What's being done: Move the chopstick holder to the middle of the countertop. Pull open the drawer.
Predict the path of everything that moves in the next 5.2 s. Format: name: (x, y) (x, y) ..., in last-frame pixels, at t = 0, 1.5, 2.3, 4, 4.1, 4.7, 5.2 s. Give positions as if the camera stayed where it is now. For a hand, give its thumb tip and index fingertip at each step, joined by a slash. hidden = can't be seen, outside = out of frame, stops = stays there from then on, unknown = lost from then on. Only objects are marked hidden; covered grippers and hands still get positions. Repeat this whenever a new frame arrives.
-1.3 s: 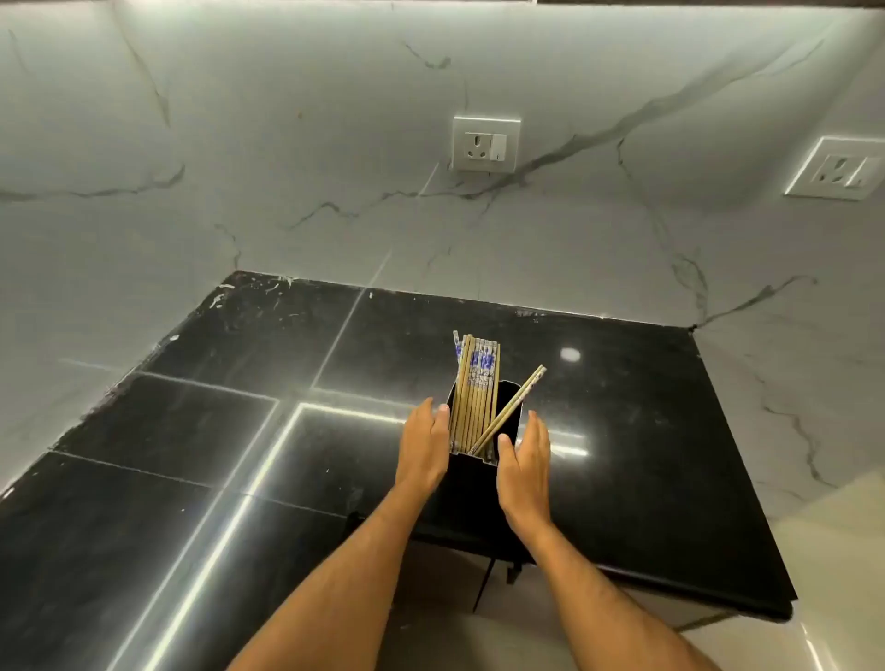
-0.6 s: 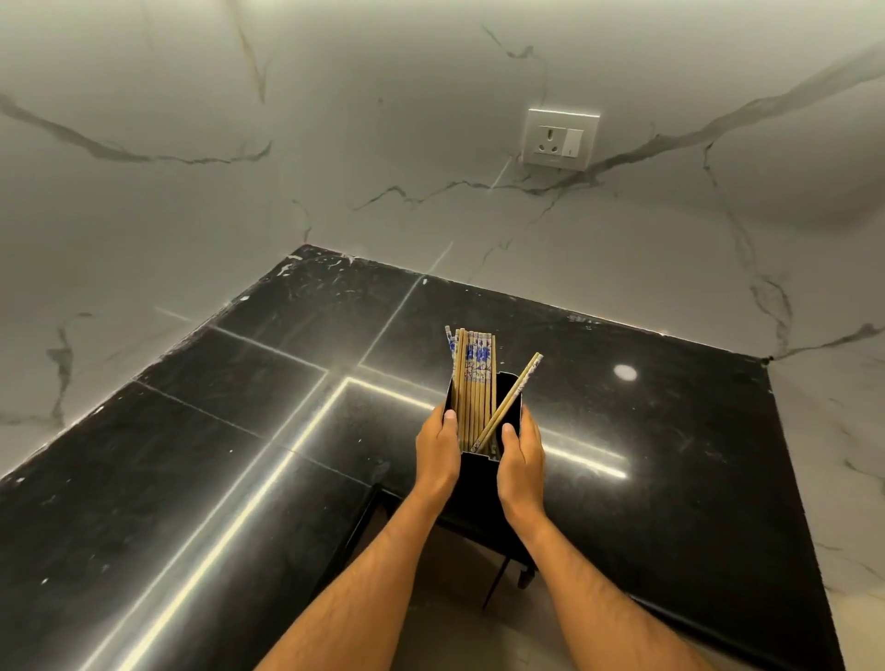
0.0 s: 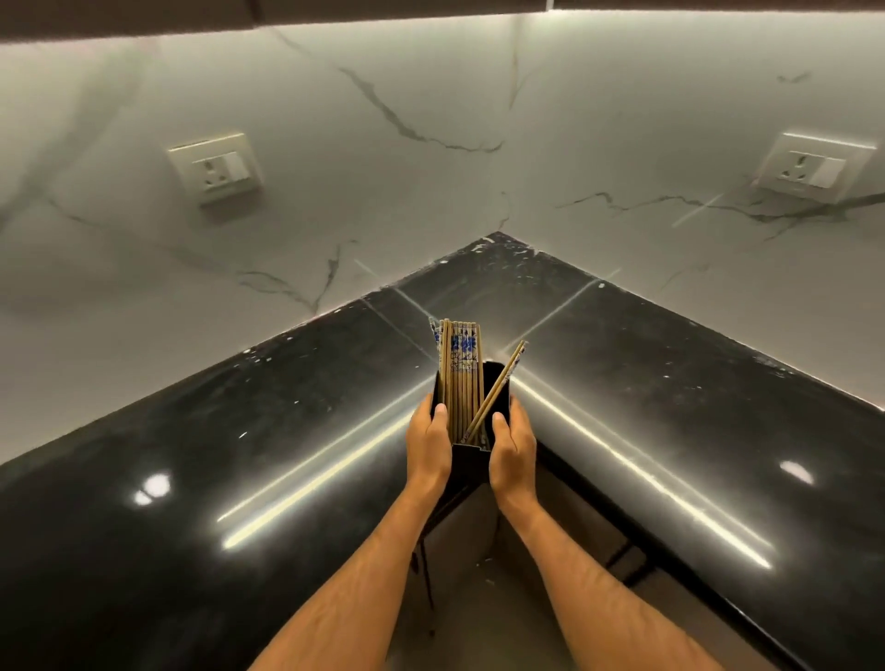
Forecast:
black chopstick holder: (470, 426) outside outside stops
left hand: (440, 405)/(458, 389) outside outside unknown
right hand: (497, 414)/(497, 387) outside outside unknown

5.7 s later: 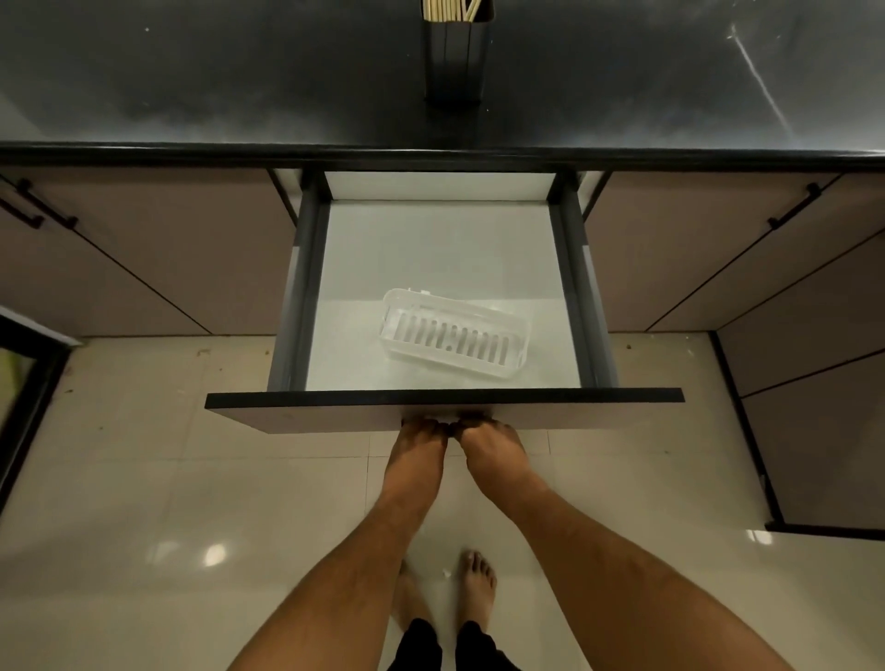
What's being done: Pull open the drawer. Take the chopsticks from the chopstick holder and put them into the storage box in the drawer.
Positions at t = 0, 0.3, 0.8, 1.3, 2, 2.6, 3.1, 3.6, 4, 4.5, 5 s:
brown drawer with white interior: (444, 313) (443, 311) (456, 293) stops
left hand: (437, 446)/(446, 411) (436, 455)/(448, 432) (453, 429)/(461, 408) (457, 318)/(439, 271) (461, 61)/(439, 14) outside outside outside outside outside outside
right hand: (466, 444)/(451, 429) (463, 445)/(449, 430) (484, 424)/(476, 413) (497, 329)/(518, 278) (513, 88)/(538, 38) outside outside outside outside outside outside

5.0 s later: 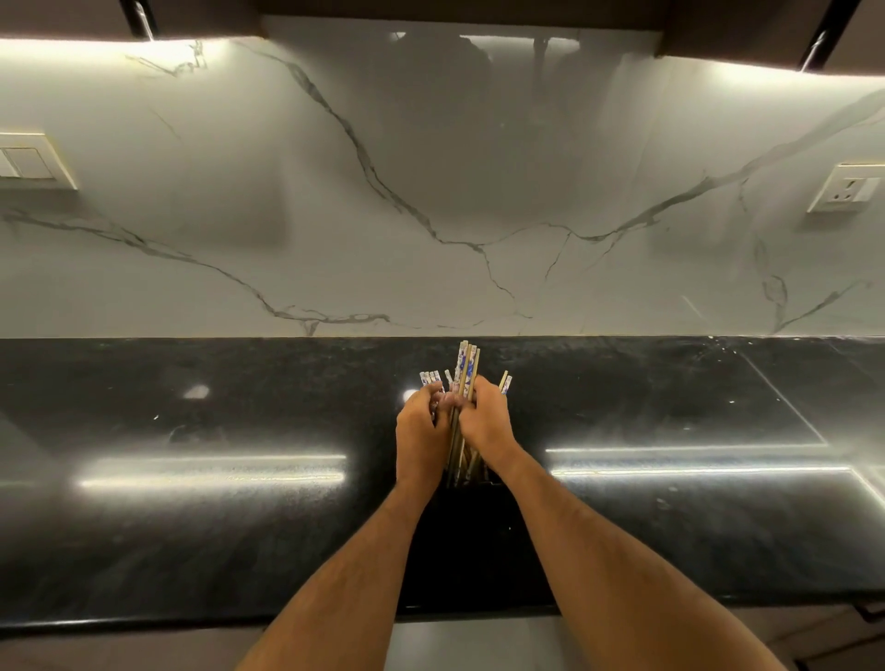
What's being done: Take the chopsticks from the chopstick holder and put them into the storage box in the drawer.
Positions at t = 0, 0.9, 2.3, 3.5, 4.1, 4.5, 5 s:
bunch of blue-patterned wooden chopsticks: (462, 405) (498, 419) (498, 464) (478, 465) (477, 457) (483, 466) (508, 502)
left hand: (448, 395)/(444, 388) (502, 425)/(515, 440) (507, 469)/(521, 476) (473, 462)/(492, 473) (486, 445)/(507, 445) (505, 466)/(525, 453) (532, 508)/(537, 511)
right hand: (455, 394)/(457, 391) (501, 381)/(513, 390) (509, 422)/(504, 419) (545, 367)/(536, 363) (497, 496)/(467, 458) (498, 502)/(473, 491) (597, 364)/(544, 373)

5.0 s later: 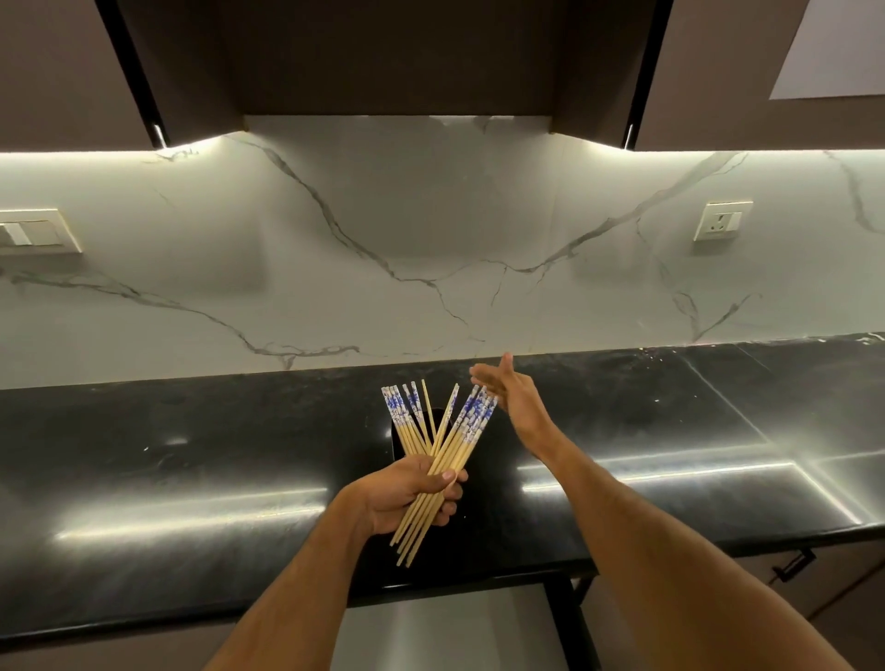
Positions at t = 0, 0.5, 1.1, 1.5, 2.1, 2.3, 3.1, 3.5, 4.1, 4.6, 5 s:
bunch of blue-patterned wooden chopsticks: (444, 473) (447, 478) (446, 488) (459, 496) (460, 548) (461, 587) outside outside outside outside outside
left hand: (461, 474)/(469, 480) (464, 483)/(474, 486) (461, 494)/(474, 495) (454, 500)/(457, 515) (427, 563)/(436, 549) (418, 601)/(434, 586) outside outside outside outside outside
right hand: (501, 360)/(471, 374) (499, 370)/(465, 390) (502, 375)/(477, 387) (473, 503)/(472, 493) (488, 553)/(480, 544) (494, 592)/(482, 581) outside outside outside outside outside

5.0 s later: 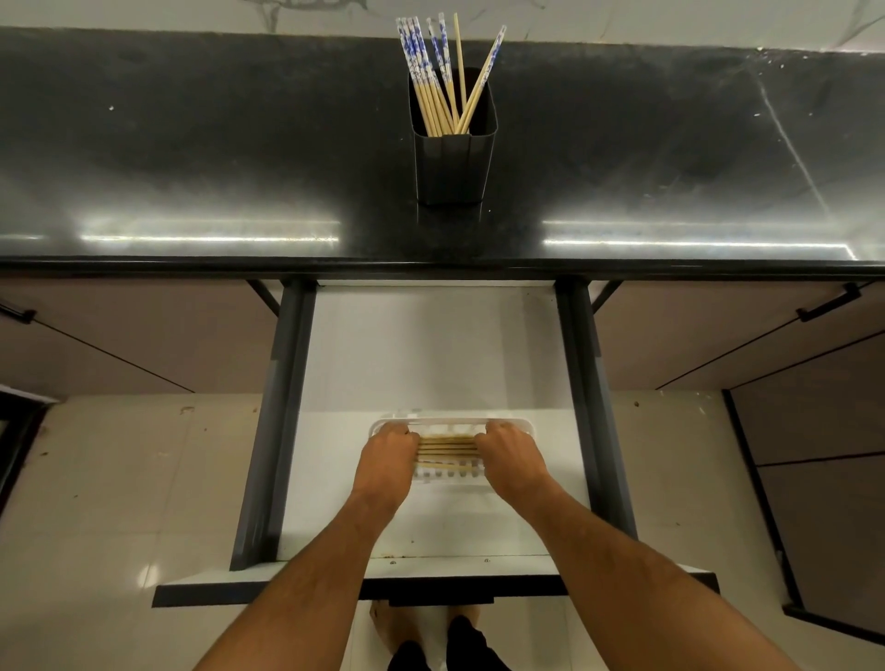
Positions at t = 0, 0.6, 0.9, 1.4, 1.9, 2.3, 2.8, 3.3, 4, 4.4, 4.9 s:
bunch of blue-patterned wooden chopsticks: (448, 450) (445, 451) (445, 451) (446, 450) (445, 460) (445, 467) (444, 477) (444, 477) hidden hidden hidden
left hand: (402, 448)/(412, 440) (349, 418)/(357, 426) (357, 421)/(373, 446) (453, 475)/(440, 442) (435, 485)/(424, 442) (431, 486)/(420, 449) (445, 458)/(422, 426) (439, 233)/(412, 193) (426, 69)/(415, 61) (419, 61)/(421, 72) (407, 57)/(419, 65)
right hand: (475, 458)/(476, 434) (549, 425)/(533, 436) (541, 415)/(521, 439) (444, 493)/(453, 449) (472, 490)/(465, 446) (475, 492)/(468, 452) (454, 472)/(466, 420) (471, 249)/(499, 196) (431, 83)/(434, 65) (420, 76)/(416, 54) (418, 53)/(414, 48)

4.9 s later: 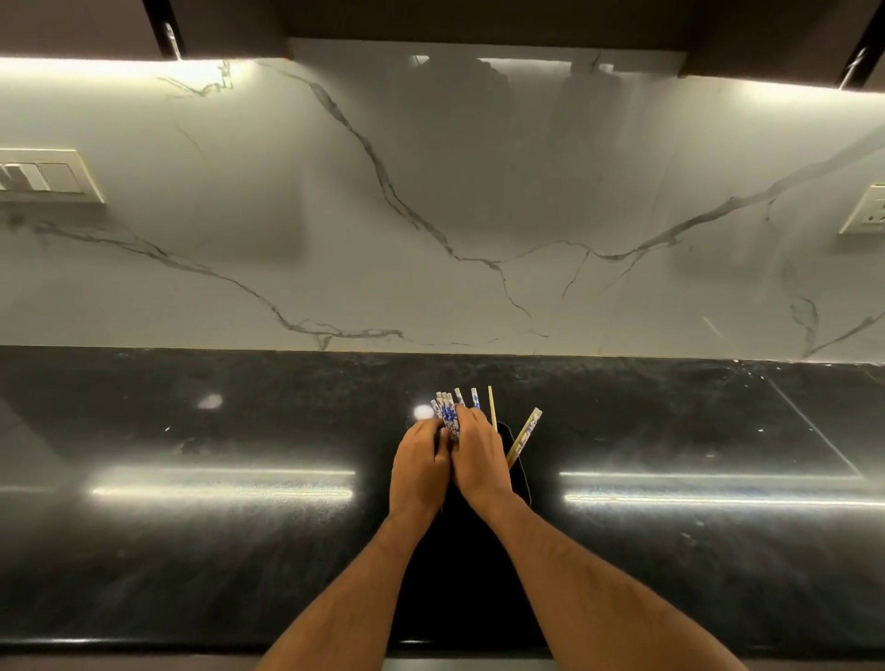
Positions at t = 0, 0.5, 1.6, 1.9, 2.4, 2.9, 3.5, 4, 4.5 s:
bunch of blue-patterned wooden chopsticks: (451, 434) (452, 439) (500, 404) (518, 421) (531, 442) (533, 453) (536, 463) (522, 487) (529, 573)
left hand: (443, 429)/(452, 431) (438, 434)/(445, 446) (497, 408)/(515, 423) (517, 431)/(535, 437) (530, 450)/(548, 456) (534, 459)/(552, 465) (536, 477)/(547, 478) (488, 506)/(505, 484) (494, 587)/(511, 571)
right hand: (453, 425)/(448, 417) (452, 431)/(456, 420) (510, 352)/(520, 328) (525, 366)/(556, 294) (537, 382)/(564, 319) (528, 393)/(567, 318) (537, 408)/(575, 344) (557, 497)/(547, 487) (574, 576)/(566, 576)

